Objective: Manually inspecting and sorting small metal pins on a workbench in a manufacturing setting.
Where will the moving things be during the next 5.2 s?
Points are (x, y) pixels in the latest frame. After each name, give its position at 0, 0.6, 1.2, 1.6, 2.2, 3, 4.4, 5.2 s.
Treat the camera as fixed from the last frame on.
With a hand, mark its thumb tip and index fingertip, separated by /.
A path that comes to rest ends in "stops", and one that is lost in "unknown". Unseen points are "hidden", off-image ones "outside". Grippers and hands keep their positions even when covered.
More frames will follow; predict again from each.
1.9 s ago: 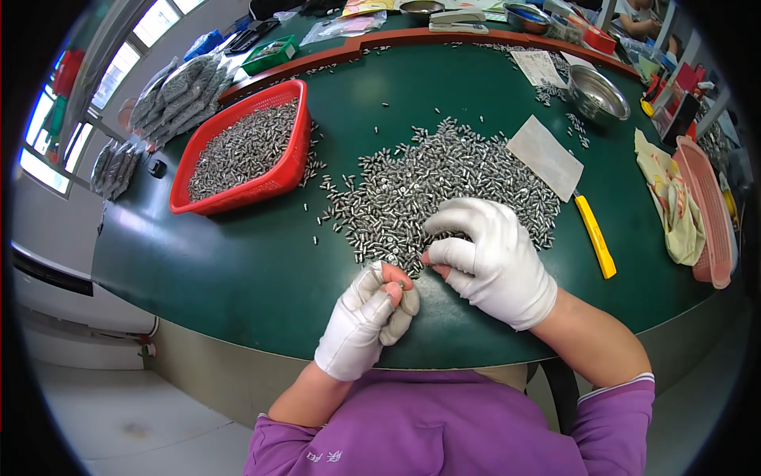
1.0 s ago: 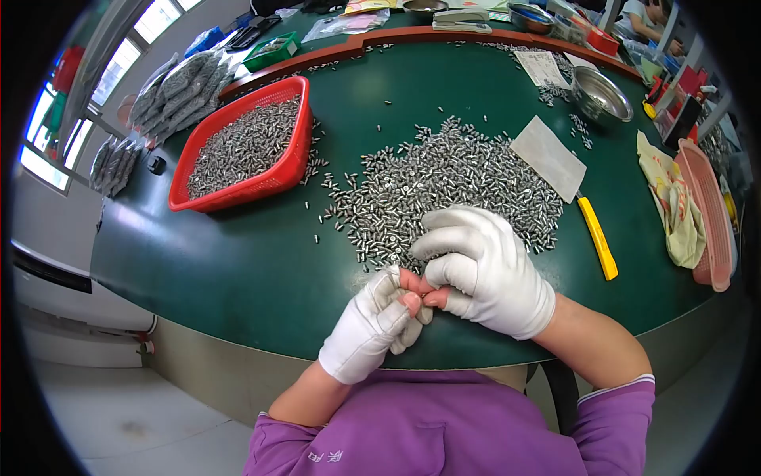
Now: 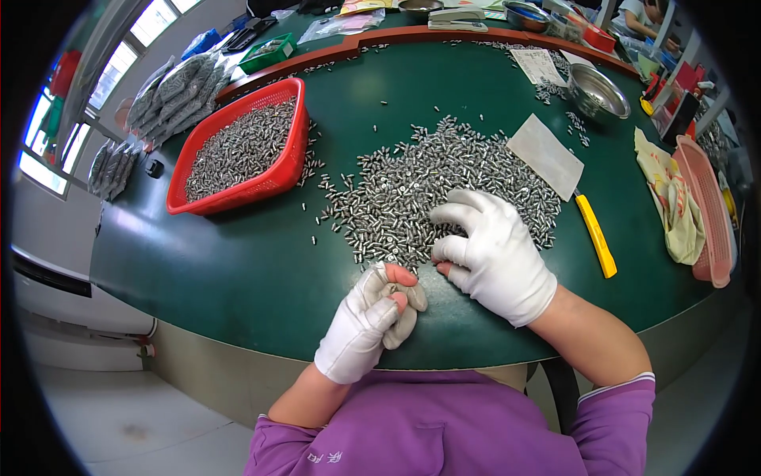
yellow utility knife: (594, 234) (594, 234) (594, 234) (594, 234) (594, 234) (594, 234) hidden (496, 361)
small metal pin: hidden hidden hidden hidden (421, 280) (406, 287) hidden hidden
small metal pin: hidden hidden hidden hidden hidden hidden (363, 293) (400, 331)
left hand: (400, 289)/(412, 280) (410, 286)/(416, 289) (397, 281)/(411, 291) (396, 289)/(410, 280) (404, 287)/(413, 283) (395, 282)/(407, 289) (350, 294)/(341, 291) (389, 334)/(385, 329)
right hand: (447, 265)/(448, 256) (421, 294)/(427, 276) (433, 277)/(434, 263) (442, 265)/(439, 253) (432, 282)/(434, 264) (430, 277)/(431, 262) (534, 206)/(537, 175) (500, 388)/(507, 346)

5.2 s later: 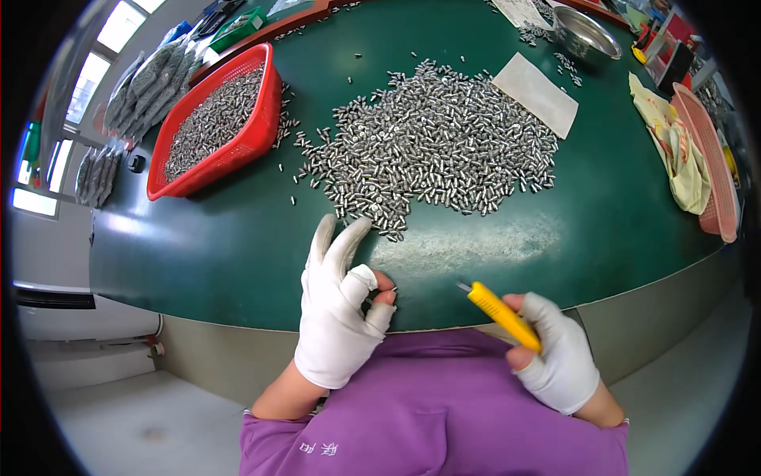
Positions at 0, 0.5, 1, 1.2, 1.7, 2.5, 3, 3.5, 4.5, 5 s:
yellow utility knife: (502, 315) (435, 315) (432, 313) (430, 310) (608, 176) (605, 176) (605, 176) (605, 176) (603, 176) (488, 324)
small metal pin: (394, 289) (392, 294) (393, 295) (392, 295) (357, 272) hidden hidden hidden hidden hidden
small metal pin: hidden hidden hidden hidden hidden hidden (388, 255) (379, 255) (392, 292) (393, 298)
left hand: (382, 293)/(377, 288) (380, 299)/(371, 297) (376, 298)/(365, 294) (376, 299)/(366, 295) (358, 276)/(344, 268) (341, 251)/(350, 236) (380, 251)/(385, 251) (366, 246)/(382, 247) (389, 301)/(384, 295) (386, 307)/(381, 300)
right hand: (509, 346)/(513, 299) (463, 349)/(437, 308) (467, 348)/(435, 304) (470, 348)/(433, 305) (615, 217)/(607, 172) (417, 236)/(410, 226) (404, 255)/(398, 235) (404, 257)/(401, 241) (609, 192)/(620, 173) (494, 357)/(494, 294)

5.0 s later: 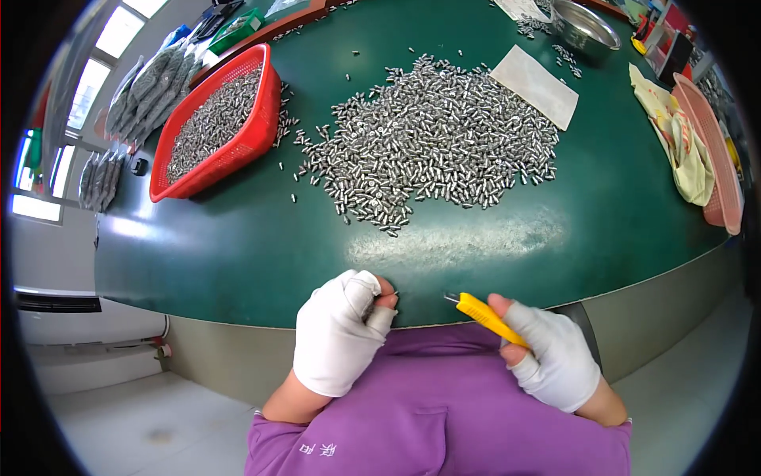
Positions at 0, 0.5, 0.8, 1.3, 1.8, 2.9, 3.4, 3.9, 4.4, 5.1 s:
yellow utility knife: (490, 319) (438, 314) (436, 313) (440, 307) (597, 165) (601, 182) stops
small metal pin: (395, 294) (396, 294) (397, 295) (398, 292) (367, 265) hidden hidden hidden hidden hidden
left hand: (389, 303)/(383, 297) (391, 307)/(382, 301) (393, 311)/(383, 304) (392, 305)/(382, 299) (360, 265)/(358, 264) (343, 243)/(362, 229) (403, 253)/(402, 240) (379, 238)/(387, 243) (398, 251)/(397, 247) (402, 254)/(397, 248)
right hand: (498, 353)/(497, 289) (473, 350)/(438, 302) (473, 345)/(437, 300) (486, 336)/(450, 288) (597, 205)/(592, 170) (448, 210)/(447, 206) (415, 257)/(410, 235) (416, 250)/(404, 233) (415, 252)/(412, 233) (421, 214)/(425, 201)

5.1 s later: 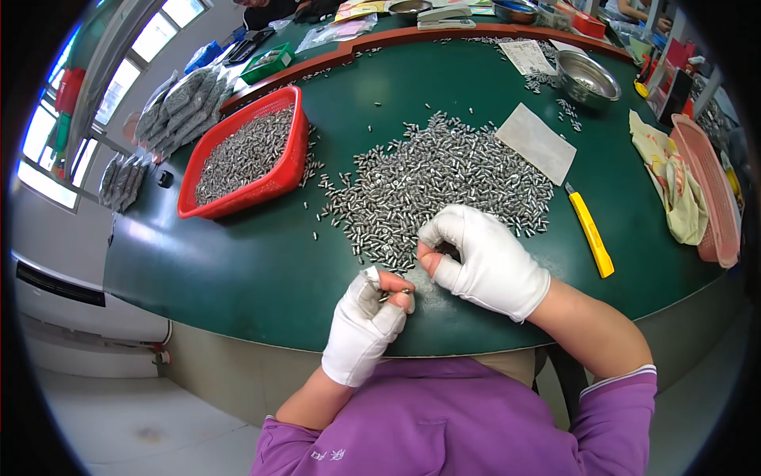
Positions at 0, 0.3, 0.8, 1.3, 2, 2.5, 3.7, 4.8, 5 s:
yellow utility knife: (590, 231) (590, 231) (598, 224) (450, 340) (436, 343) (436, 344) (596, 214) (589, 224) (589, 224)
small metal pin: (405, 292) (391, 305) (395, 317) (397, 319) (400, 323) (401, 323) (357, 300) hidden hidden
left hand: (406, 294)/(402, 288) (391, 308)/(384, 307) (393, 326)/(389, 317) (390, 328)/(385, 324) (395, 330)/(388, 328) (394, 332)/(386, 330) (351, 302)/(352, 297) (391, 286)/(400, 277) (390, 286)/(393, 280)
right hand: (424, 260)/(428, 249) (480, 217)/(487, 196) (609, 245)/(619, 231) (474, 376)/(457, 331) (466, 376)/(438, 335) (466, 377)/(440, 335) (601, 247)/(596, 212) (408, 288)/(405, 274) (404, 291)/(400, 275)

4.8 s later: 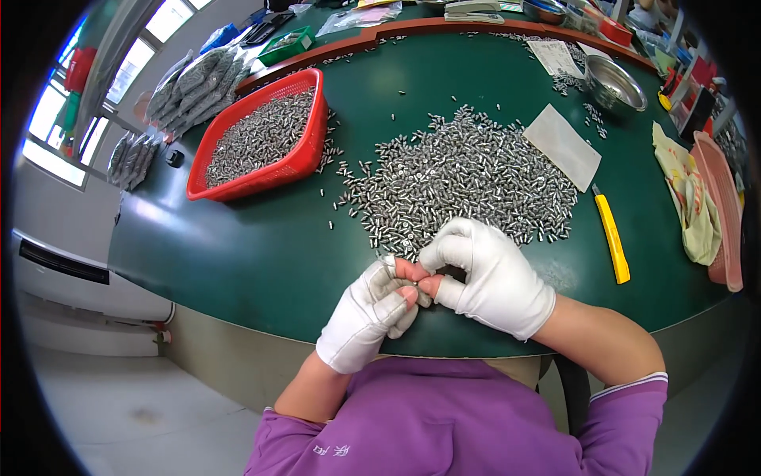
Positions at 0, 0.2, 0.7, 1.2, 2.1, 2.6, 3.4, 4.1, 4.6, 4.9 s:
yellow utility knife: (611, 234) (611, 234) (611, 234) (611, 234) (507, 345) (446, 345) (444, 339) (606, 234) stops
small metal pin: (415, 283) (411, 284) (410, 283) (393, 294) (407, 316) (409, 323) (411, 322) (389, 283) hidden hidden
left hand: (409, 283)/(417, 274) (407, 283)/(410, 277) (400, 279)/(405, 279) (393, 294)/(390, 291) (399, 322)/(398, 316) (403, 332)/(397, 327) (402, 331)/(397, 325) (378, 285)/(379, 276) (377, 277)/(389, 271) (409, 284)/(410, 281)
right hand: (425, 286)/(423, 272) (421, 290)/(419, 273) (423, 287)/(421, 273) (439, 260)/(437, 247) (534, 362)/(535, 319) (468, 382)/(445, 336) (477, 376)/(448, 335) (483, 264)/(479, 256) (442, 258)/(442, 246) (419, 288)/(431, 266)

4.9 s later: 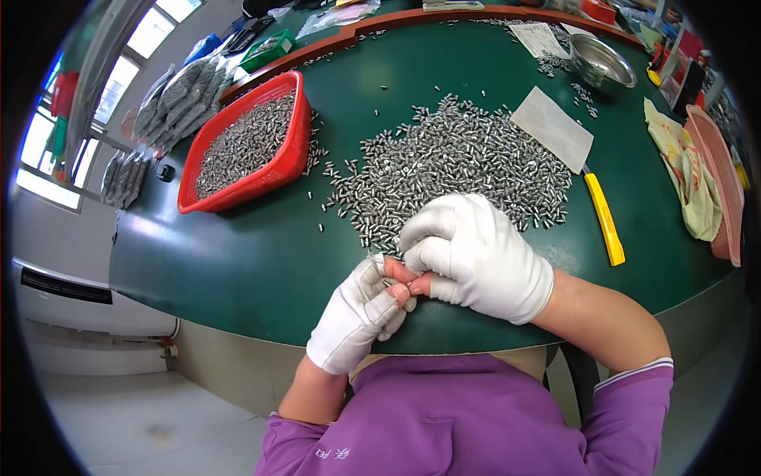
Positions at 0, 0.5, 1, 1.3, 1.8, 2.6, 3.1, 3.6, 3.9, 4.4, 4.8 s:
small metal pin: (408, 286) (392, 278) (387, 279) hidden hidden hidden hidden hidden hidden hidden hidden
left hand: (403, 282)/(405, 278) (381, 278)/(391, 273) (381, 276)/(389, 275) (381, 280)/(393, 268) (400, 277)/(405, 271) (388, 279)/(395, 272) (396, 276)/(405, 271) (383, 271)/(400, 278) (375, 272)/(394, 267) (399, 276)/(404, 263) (393, 277)/(402, 274)
right hand: (414, 285)/(425, 262) (417, 285)/(415, 266) (433, 245)/(430, 238) (437, 249)/(431, 242) (420, 276)/(417, 266) (447, 239)/(446, 231) (416, 286)/(412, 266) (428, 251)/(426, 242) (430, 262)/(426, 252) (418, 271)/(419, 254) (415, 280)/(411, 261)

